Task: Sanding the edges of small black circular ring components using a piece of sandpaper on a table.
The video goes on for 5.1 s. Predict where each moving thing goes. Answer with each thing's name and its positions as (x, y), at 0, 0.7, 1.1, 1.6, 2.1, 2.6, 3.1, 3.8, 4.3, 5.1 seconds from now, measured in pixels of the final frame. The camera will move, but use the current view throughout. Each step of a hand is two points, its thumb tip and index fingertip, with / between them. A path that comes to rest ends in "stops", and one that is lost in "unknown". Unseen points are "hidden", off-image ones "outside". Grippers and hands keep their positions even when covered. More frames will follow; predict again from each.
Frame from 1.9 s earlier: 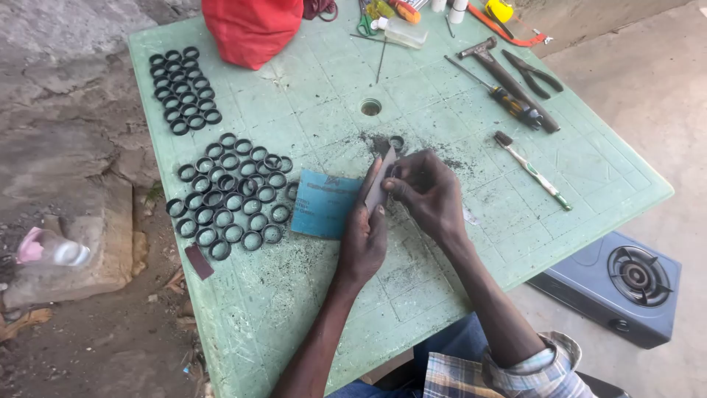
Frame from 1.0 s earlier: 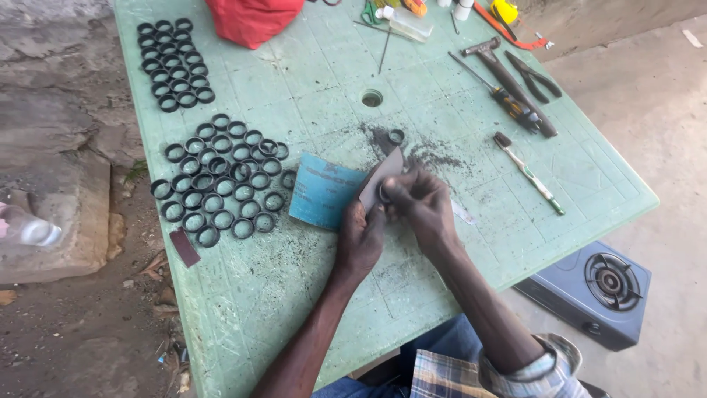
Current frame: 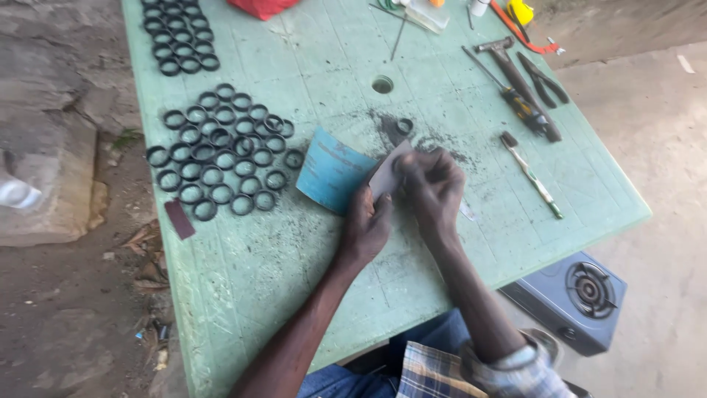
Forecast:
small black ring: (401, 166) (390, 183) (402, 173) (391, 177) (398, 167) (405, 161) (394, 175) (400, 166) (400, 174) (400, 165)
right hand: (408, 160)/(412, 170) (389, 196)/(393, 174) (401, 172)/(408, 167) (392, 187)/(393, 166) (399, 175)/(403, 159) (407, 169)/(410, 155) (398, 185)/(395, 165) (400, 176)/(407, 158) (400, 186)/(399, 164) (402, 174)/(404, 156)

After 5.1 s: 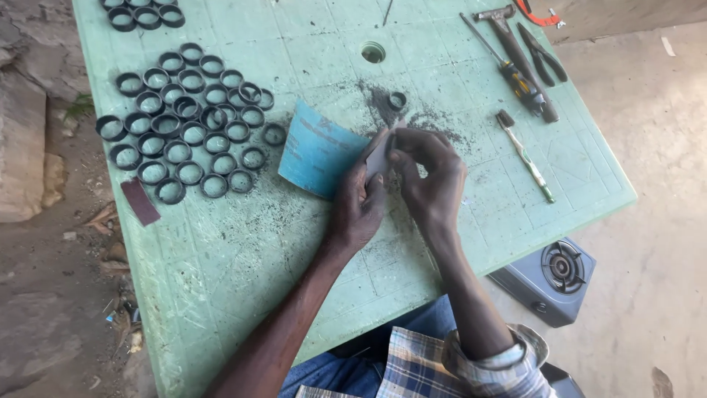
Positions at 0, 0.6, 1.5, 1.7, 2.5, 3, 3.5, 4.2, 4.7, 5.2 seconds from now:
small black ring: (392, 144) (379, 164) (378, 167) (389, 148) (377, 166) (392, 159) (400, 144) (404, 159) (391, 156) (382, 162)
right hand: (394, 154)/(397, 134) (382, 174)/(381, 149) (386, 173)/(389, 157) (391, 154)/(395, 134) (374, 174)/(385, 163) (385, 174)/(396, 143) (407, 149)/(403, 127) (421, 161)/(400, 162) (406, 160)/(401, 145) (385, 169)/(393, 148)

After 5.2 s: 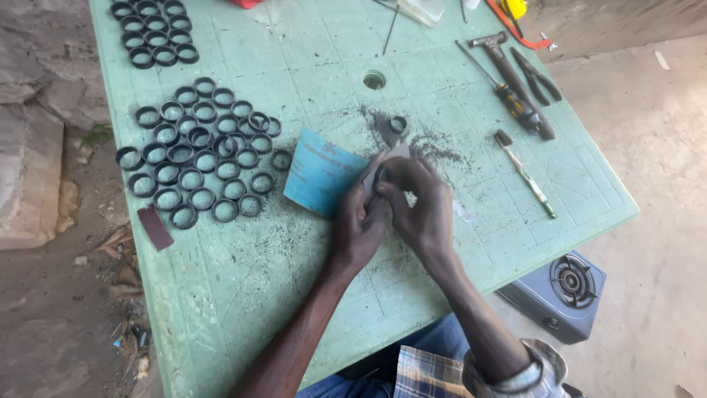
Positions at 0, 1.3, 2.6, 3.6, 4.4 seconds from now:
small black ring: (378, 179) (381, 185) (394, 172) (386, 186) (383, 187)
right hand: (381, 186)/(388, 166) (380, 196)/(387, 178) (398, 179)/(401, 164) (390, 193)/(398, 185) (385, 195)/(392, 183)

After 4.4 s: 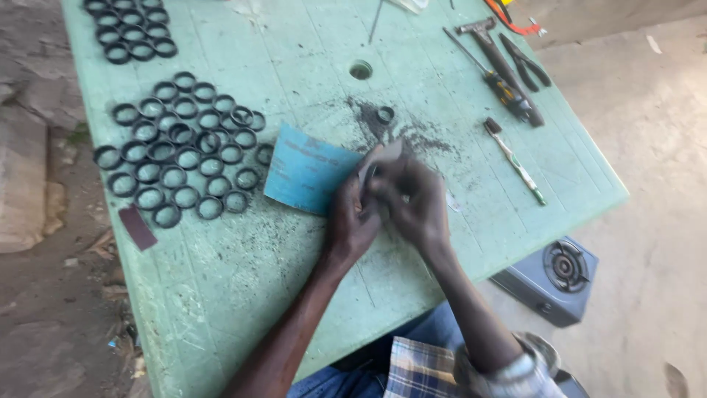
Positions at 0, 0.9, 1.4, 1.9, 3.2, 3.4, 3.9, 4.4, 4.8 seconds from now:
small black ring: (371, 176) (371, 172) (365, 178) (368, 175) (371, 173) (380, 161) (413, 144) (415, 165) (419, 162)
right hand: (374, 185)/(381, 172) (373, 179)/(383, 170) (365, 188)/(375, 171) (373, 184)/(381, 175) (375, 185)/(378, 167) (390, 171)/(391, 156) (415, 153)/(419, 136) (428, 177)/(418, 153) (439, 168)/(420, 155)

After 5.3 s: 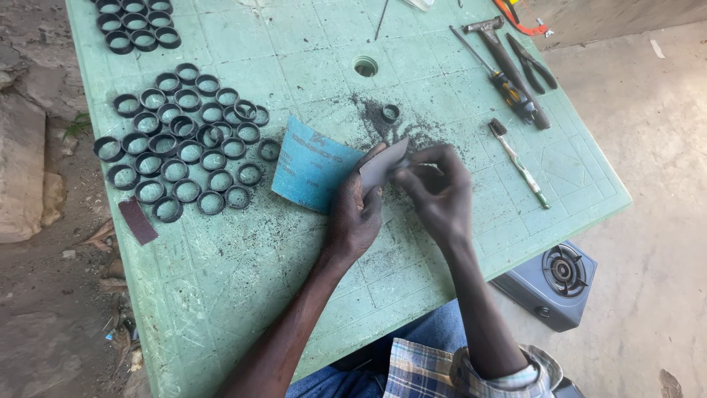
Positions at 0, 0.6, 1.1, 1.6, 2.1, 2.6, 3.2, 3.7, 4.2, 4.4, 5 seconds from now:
small black ring: (399, 168) (366, 175) (365, 174) (383, 160) (386, 156) (386, 155) (388, 165) (380, 174) (381, 164) (387, 155) (368, 178)
right hand: (398, 173)/(411, 159) (368, 185)/(376, 163) (375, 183)/(377, 167) (386, 169)/(390, 155) (388, 164)/(390, 146) (388, 163)/(394, 144) (399, 177)/(398, 165) (375, 188)/(386, 156) (388, 173)/(389, 155) (388, 163)/(393, 144) (370, 190)/(376, 164)

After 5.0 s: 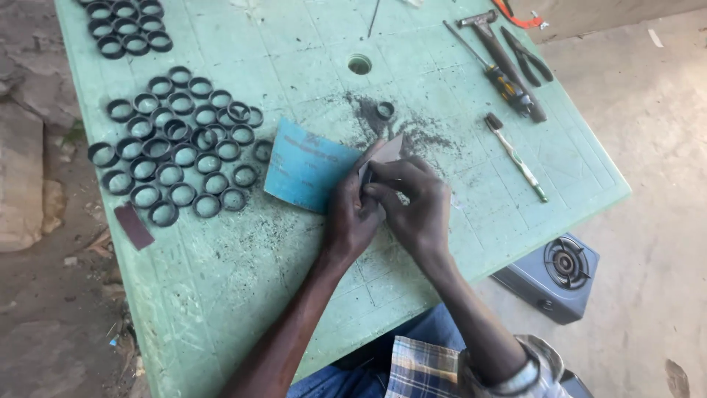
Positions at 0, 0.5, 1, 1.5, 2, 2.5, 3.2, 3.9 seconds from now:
small black ring: (367, 177) (367, 174) (373, 167) (383, 153) (389, 148) (386, 150) (379, 152) (388, 166)
left hand: (377, 200)/(381, 142) (376, 189)/(375, 140) stops
right hand: (369, 189)/(374, 164) (374, 185)/(377, 169) (378, 176)/(383, 161) (386, 161)/(392, 147) (392, 155)/(394, 141) (388, 158)/(393, 145) (381, 160)/(387, 144) (391, 183)/(395, 163)

